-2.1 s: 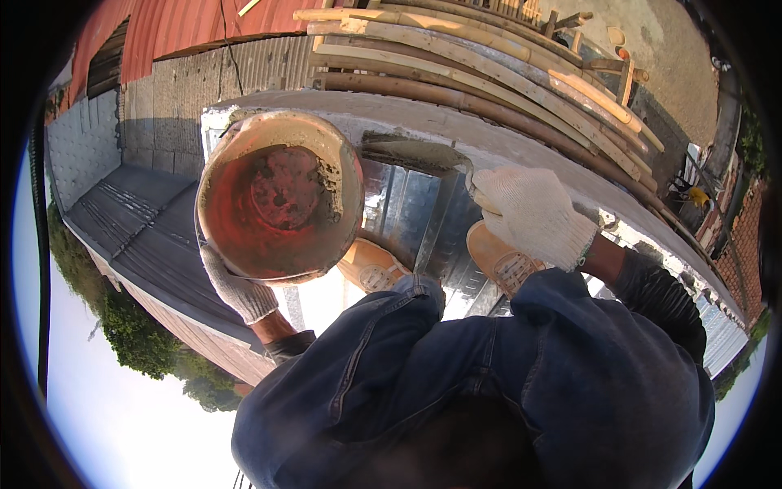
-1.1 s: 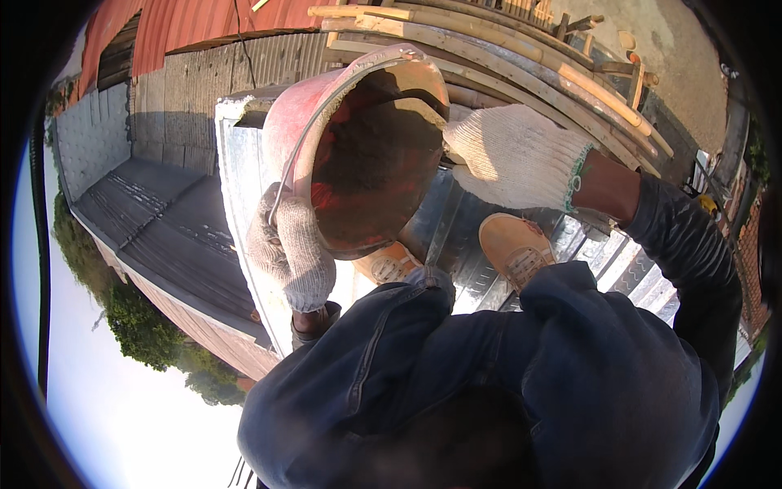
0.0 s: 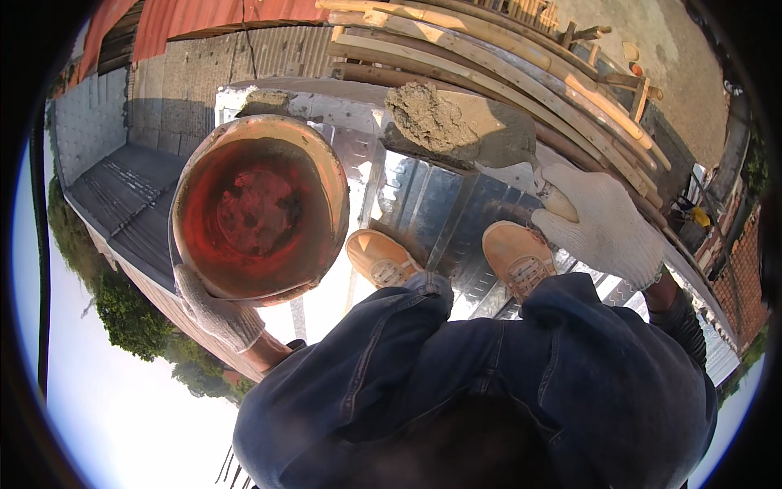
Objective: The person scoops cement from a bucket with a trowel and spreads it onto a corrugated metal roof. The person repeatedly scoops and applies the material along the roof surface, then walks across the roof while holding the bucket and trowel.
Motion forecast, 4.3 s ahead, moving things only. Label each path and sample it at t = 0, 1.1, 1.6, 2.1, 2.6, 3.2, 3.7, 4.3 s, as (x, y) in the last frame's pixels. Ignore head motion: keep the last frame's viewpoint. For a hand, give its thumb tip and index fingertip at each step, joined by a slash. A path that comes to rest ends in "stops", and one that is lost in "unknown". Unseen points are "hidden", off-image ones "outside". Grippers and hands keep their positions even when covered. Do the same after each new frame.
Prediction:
red plastic bucket: (259, 209) (314, 174) (326, 158) (346, 146) (354, 150) (340, 166) (292, 244) (312, 295)
trowel with wooden handle: (495, 141) (435, 148) (375, 158) (388, 109) (404, 144) (367, 206) (337, 176) (282, 107)
left hand: (180, 265)/(194, 246) (225, 222)/(249, 217) (245, 191)/(247, 181) (278, 179)/(289, 169) (273, 207)/(274, 186) (248, 238)/(254, 217) (227, 297)/(233, 280) (261, 349)/(270, 342)
right hand: (545, 221)/(550, 195) (514, 228)/(505, 194) (466, 208)/(444, 170) (469, 164)/(448, 133) (470, 195)/(461, 169) (433, 247)/(437, 232) (411, 242)/(402, 200) (322, 152)/(321, 130)

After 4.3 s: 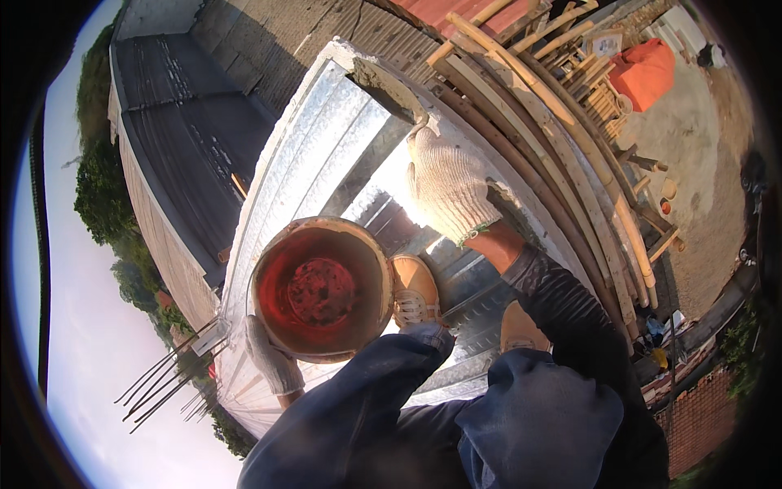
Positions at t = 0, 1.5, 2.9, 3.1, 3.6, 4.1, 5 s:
trowel with wooden handle: (403, 100) (429, 113) (430, 179) (444, 82) (393, 93) (415, 119) (471, 186)
left hand: (246, 318)/(257, 314) (246, 311)/(256, 306) (251, 324)/(261, 311) (254, 324)/(264, 316) (258, 324)/(267, 319) (240, 310)/(250, 297) (247, 316)/(260, 315)
right hand: (416, 166)/(425, 144) (447, 181)/(452, 159) (451, 222)/(450, 238) (450, 142)/(460, 128) (413, 140)/(419, 129) (462, 180)/(458, 152) (461, 243)/(469, 248)

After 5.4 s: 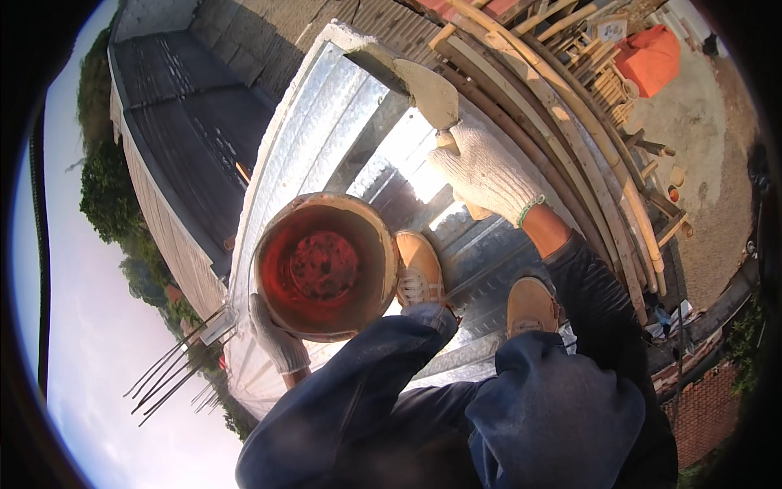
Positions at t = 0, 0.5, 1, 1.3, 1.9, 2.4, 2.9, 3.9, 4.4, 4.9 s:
red plastic bucket: (325, 267) (324, 263) (326, 245) (326, 244) (330, 242) (328, 249) (320, 251) (334, 250) (328, 248) (318, 220)
trowel with wooden handle: (437, 108) (422, 131) (348, 218) (350, 221) (362, 196) (360, 277) (387, 198) (409, 71) (393, 80) (518, 127)
left hand: (252, 297)/(264, 293) (248, 294)/(260, 289) (245, 281)/(256, 267) (244, 275)/(261, 272) (265, 274)/(277, 265) (264, 290)/(262, 280) (244, 277)/(257, 276) (261, 284)/(274, 284) (253, 278)/(266, 275) (233, 253)/(245, 239)
right hand: (434, 154)/(452, 150) (453, 215)/(453, 187) (403, 255)/(402, 241) (405, 260)/(401, 244) (426, 255)/(418, 229) (416, 315)/(418, 299) (442, 270)/(447, 245) (422, 119)/(430, 111) (401, 139)/(404, 132) (522, 217)/(531, 189)

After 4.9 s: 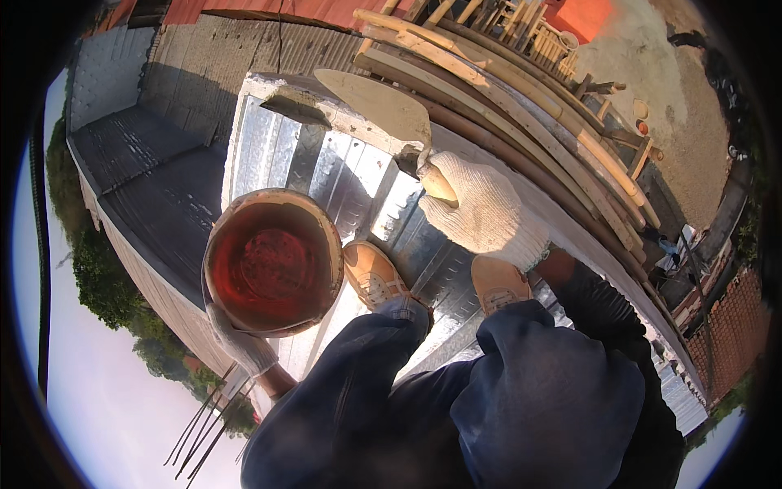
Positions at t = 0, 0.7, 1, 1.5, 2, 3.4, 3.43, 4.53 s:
red plastic bucket: (274, 262) (272, 198) (283, 182) (301, 166) (298, 166) (289, 153) (287, 153) (291, 135)
trowel with wooden handle: (397, 120) (453, 188) (473, 212) (518, 226) (521, 215) (589, 302) (589, 304) (606, 357)
left hand: (212, 310)/(219, 296) (192, 256)/(205, 240) (202, 228)/(212, 210) (211, 202)/(223, 178) (208, 206)/(219, 189) (206, 191)/(211, 171) (204, 191)/(211, 171) (261, 117)/(265, 110)
right hand: (429, 199)/(432, 171) (491, 245)/(492, 234) (509, 269)/(511, 250) (570, 283)/(569, 270) (574, 262)/(572, 251) (603, 348)/(608, 342) (602, 350)/(607, 345) (573, 369)/(568, 369)

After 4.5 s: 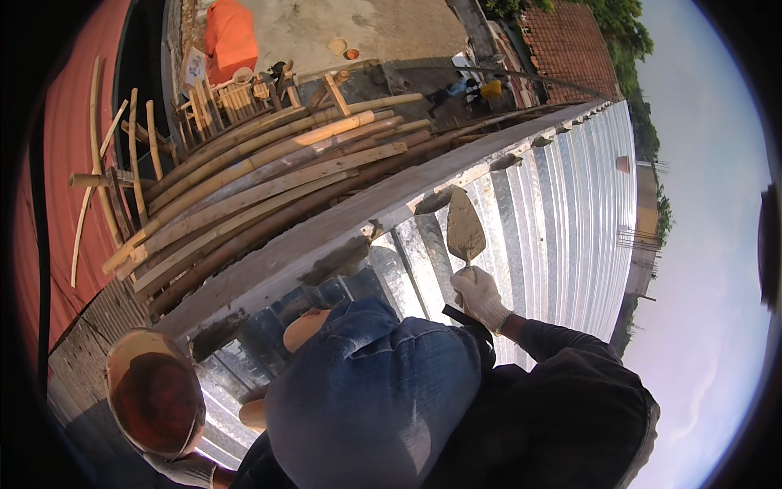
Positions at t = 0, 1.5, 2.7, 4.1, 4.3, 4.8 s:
red plastic bucket: (155, 395) (61, 279) (75, 349) stops
trowel with wooden handle: (466, 237) (497, 223) stops
right hand: (454, 279)/(455, 282) (465, 234)/(461, 239) (465, 228)/(468, 233) stops

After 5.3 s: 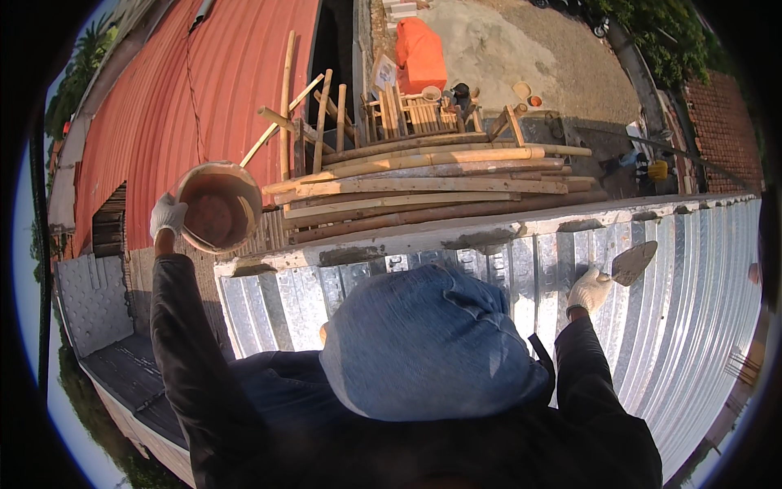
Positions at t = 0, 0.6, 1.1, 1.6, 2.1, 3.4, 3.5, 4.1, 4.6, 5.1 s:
red plastic bucket: (219, 207) (219, 204) (221, 204) (221, 201) (220, 201) (220, 209) (224, 209) (230, 209) stops
left hand: (181, 206)/(175, 205) (183, 203)/(175, 202) (184, 202)/(177, 202) (185, 200)/(177, 200) (184, 200)/(176, 200) (187, 204)/(180, 203) (189, 205)/(182, 204) (198, 203)/(190, 203) stops

